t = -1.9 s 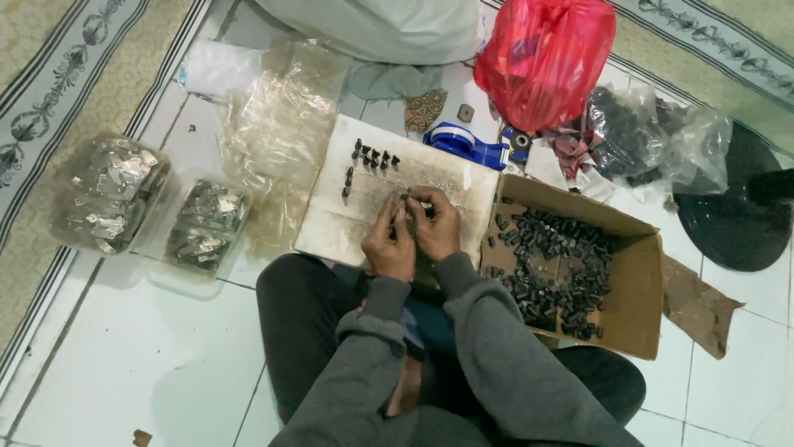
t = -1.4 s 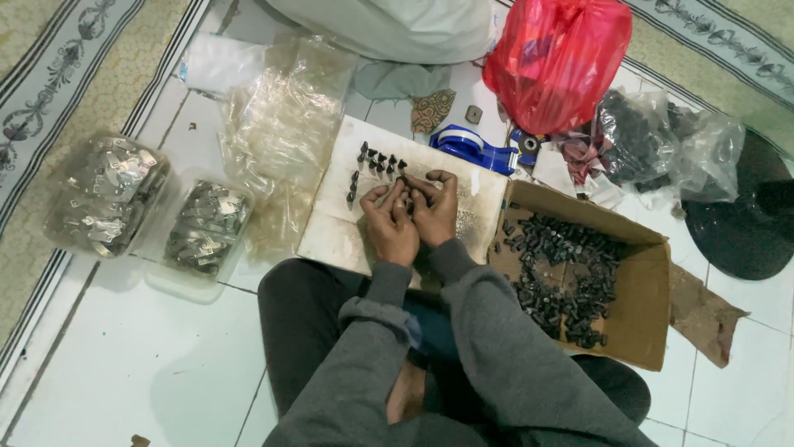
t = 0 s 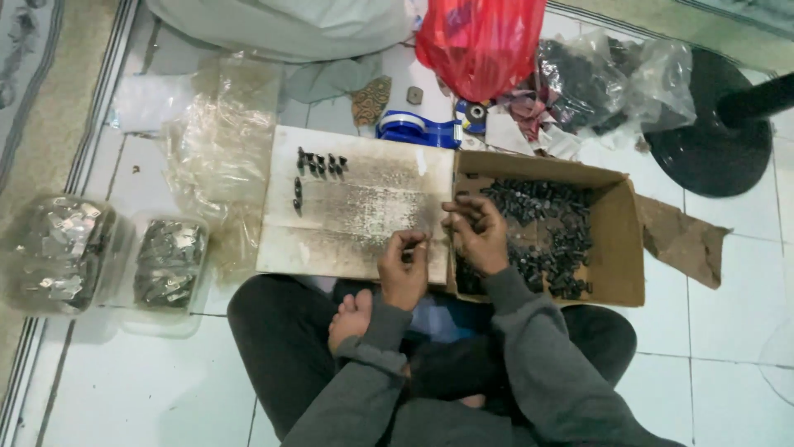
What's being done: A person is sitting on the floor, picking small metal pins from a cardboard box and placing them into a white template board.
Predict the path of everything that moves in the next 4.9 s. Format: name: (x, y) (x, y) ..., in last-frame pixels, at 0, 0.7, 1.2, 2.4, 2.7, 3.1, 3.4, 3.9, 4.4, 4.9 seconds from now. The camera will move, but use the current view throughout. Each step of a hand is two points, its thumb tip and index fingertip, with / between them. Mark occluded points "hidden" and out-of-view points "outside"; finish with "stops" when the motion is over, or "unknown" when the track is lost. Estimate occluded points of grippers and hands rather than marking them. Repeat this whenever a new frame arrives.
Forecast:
small black pin with metal tab: hidden hidden hidden (475, 220) (459, 219) (451, 219) (445, 225) (445, 232) (447, 223) (440, 225)
left hand: (418, 242)/(422, 239) (459, 257)/(458, 256) (457, 258)/(451, 266) (474, 229)/(472, 222) (453, 227)/(451, 219) (442, 232)/(436, 222) (440, 237)/(433, 226) (446, 241)/(437, 229) (442, 234)/(437, 225) (439, 235)/(432, 227)
right hand: (456, 216)/(459, 203) (485, 262)/(486, 254) (479, 261)/(487, 252) (492, 233)/(489, 229) (478, 229)/(482, 224) (456, 230)/(464, 223) (452, 233)/(457, 226) (456, 242)/(453, 234) (456, 231)/(456, 223) (445, 232)/(446, 223)

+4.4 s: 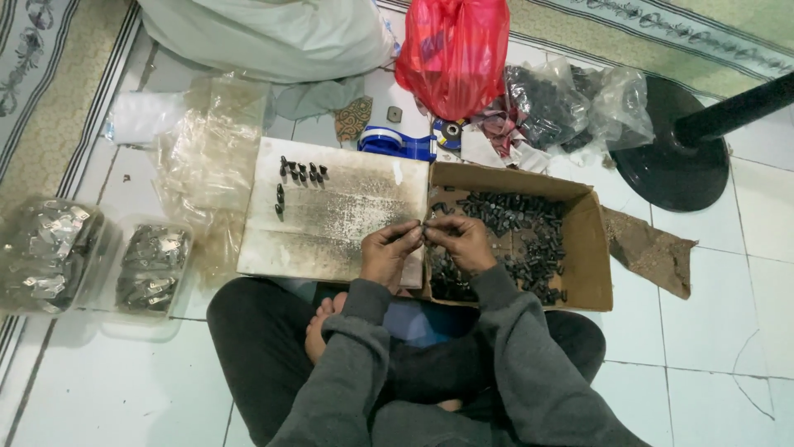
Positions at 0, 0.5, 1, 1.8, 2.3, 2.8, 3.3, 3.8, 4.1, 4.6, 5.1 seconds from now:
small black pin with metal tab: (423, 225) (417, 226) (389, 220) (301, 185) (297, 181) (297, 180) (309, 180) stops
left hand: (417, 233)/(413, 225) (414, 233)/(408, 227) (388, 224)/(379, 214) (315, 225)/(327, 219) (314, 219)/(325, 209) (313, 221)/(324, 211) (363, 222)/(370, 219) (454, 244)/(454, 239) (451, 270)/(448, 275) (446, 269)/(440, 271) (448, 266)/(444, 279)
right hand: (431, 231)/(431, 223) (420, 231)/(422, 224) (395, 225)/(396, 220) (327, 213)/(334, 207) (319, 206)/(326, 198) (318, 207)/(329, 199) (385, 221)/(394, 213) (483, 253)/(483, 248) (455, 251)/(450, 245) (451, 253)/(457, 255) (460, 243)/(456, 238)

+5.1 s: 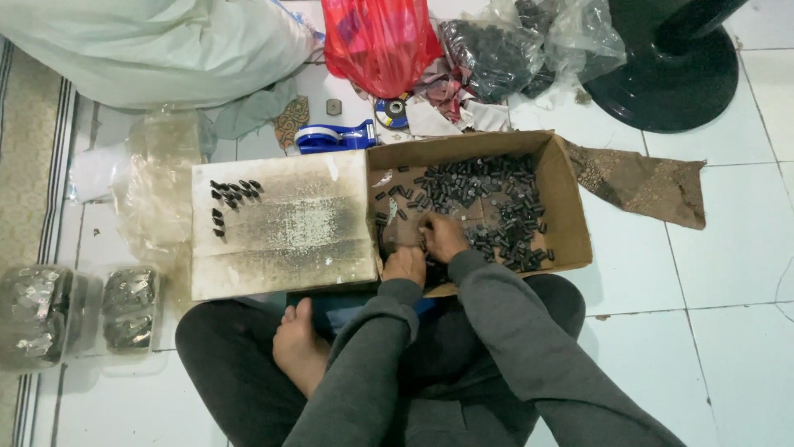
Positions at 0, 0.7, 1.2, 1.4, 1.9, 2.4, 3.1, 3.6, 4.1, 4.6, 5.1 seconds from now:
small black pin with metal tab: hidden hidden hidden hidden (420, 219) (411, 218) (385, 221) (368, 232) (370, 236) stops
left hand: (411, 256)/(410, 270) (414, 244)/(408, 234) (413, 260)/(413, 266) (415, 262)/(413, 264) (414, 226)/(417, 219) (407, 221)/(408, 214) (382, 235)/(378, 227) (369, 240)/(362, 232) (366, 240)/(360, 231) stops
right hand: (424, 229)/(421, 223) (428, 223)/(430, 219) (423, 245)/(422, 240) (428, 251)/(432, 249) (441, 221)/(443, 215) (432, 225)/(437, 220) (398, 230)/(398, 222) (376, 236)/(374, 233) (382, 241)/(378, 236) (374, 242)/(369, 234) (373, 241)/(369, 233)

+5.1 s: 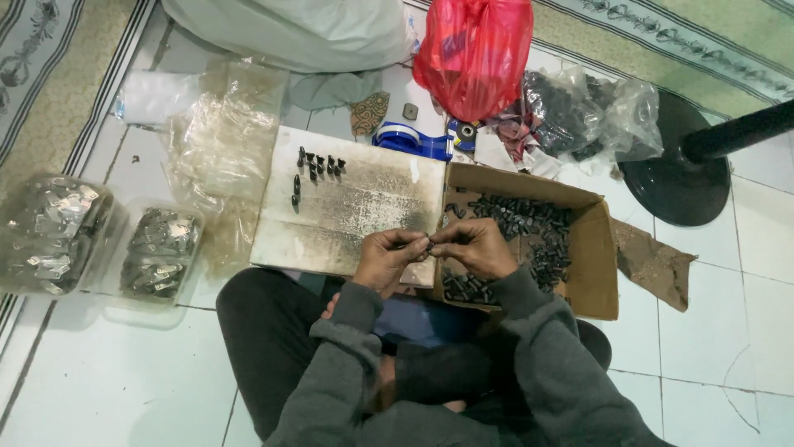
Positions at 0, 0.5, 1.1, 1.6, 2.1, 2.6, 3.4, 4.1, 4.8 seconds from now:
small black pin with metal tab: (429, 243) (416, 237) (340, 202) (318, 186) stops
left hand: (424, 244)/(422, 239) (413, 238)/(413, 235) (335, 226)/(330, 210) (328, 215)/(324, 210) (327, 213)/(322, 209) (362, 220)/(358, 218) (459, 277)/(455, 284) (455, 273)/(443, 251) (470, 254)/(468, 256)
right hand: (436, 247)/(434, 239) (419, 240)/(419, 231) (347, 215)/(342, 199) (337, 209)/(339, 212) (333, 209)/(340, 210) (372, 217)/(375, 211) (471, 242)/(470, 237) (468, 275)/(471, 268) (496, 231)/(497, 228)

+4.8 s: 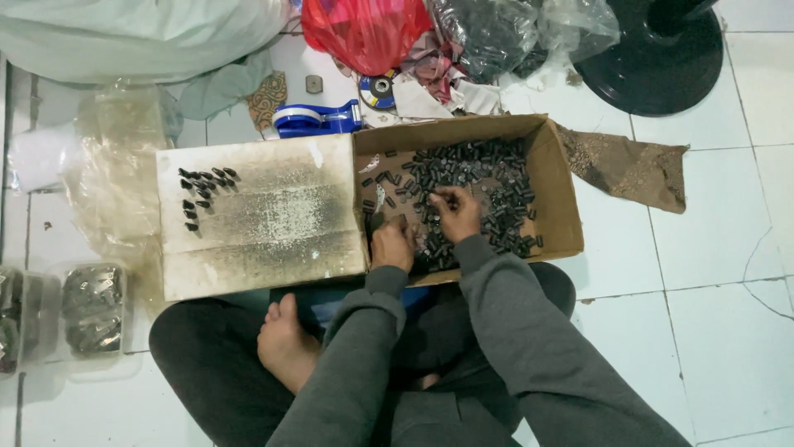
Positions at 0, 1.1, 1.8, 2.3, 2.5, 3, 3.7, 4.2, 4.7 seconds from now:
small black pin with metal tab: hidden (361, 221) (358, 223) (350, 228) (350, 228) (354, 231) (355, 230) (349, 230) (311, 225)
left hand: (405, 230)/(405, 232) (347, 227)/(346, 226) (350, 234)/(343, 231) (342, 232)/(335, 229) (341, 232)/(333, 229) (344, 228)/(337, 225) (346, 233)/(343, 230) (338, 230)/(333, 229) (306, 229)/(305, 230)
right hand: (436, 194)/(438, 190) (372, 230)/(377, 222) (374, 232)/(371, 226) (363, 233)/(364, 221) (360, 231)/(363, 221) (366, 233)/(364, 225) (368, 228)/(370, 218) (363, 232)/(367, 222) (319, 232)/(322, 222)

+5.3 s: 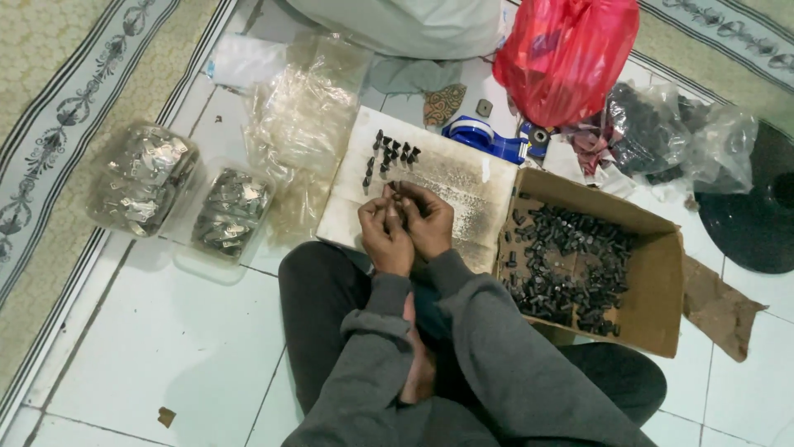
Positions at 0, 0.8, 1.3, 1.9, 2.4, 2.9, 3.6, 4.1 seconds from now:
left hand: (387, 209)/(382, 198) (384, 204)/(383, 198) (409, 220)/(406, 214) (517, 296)/(518, 275) (495, 282)/(489, 290) (504, 278)/(503, 259) (504, 245)/(503, 239) (497, 256)/(488, 249)
right hand: (401, 200)/(400, 186) (397, 208)/(396, 206) (421, 218)/(421, 216) (546, 278)/(551, 277) (518, 250)/(519, 241) (528, 240)/(530, 238) (542, 262)/(541, 258) (514, 258)/(519, 254)

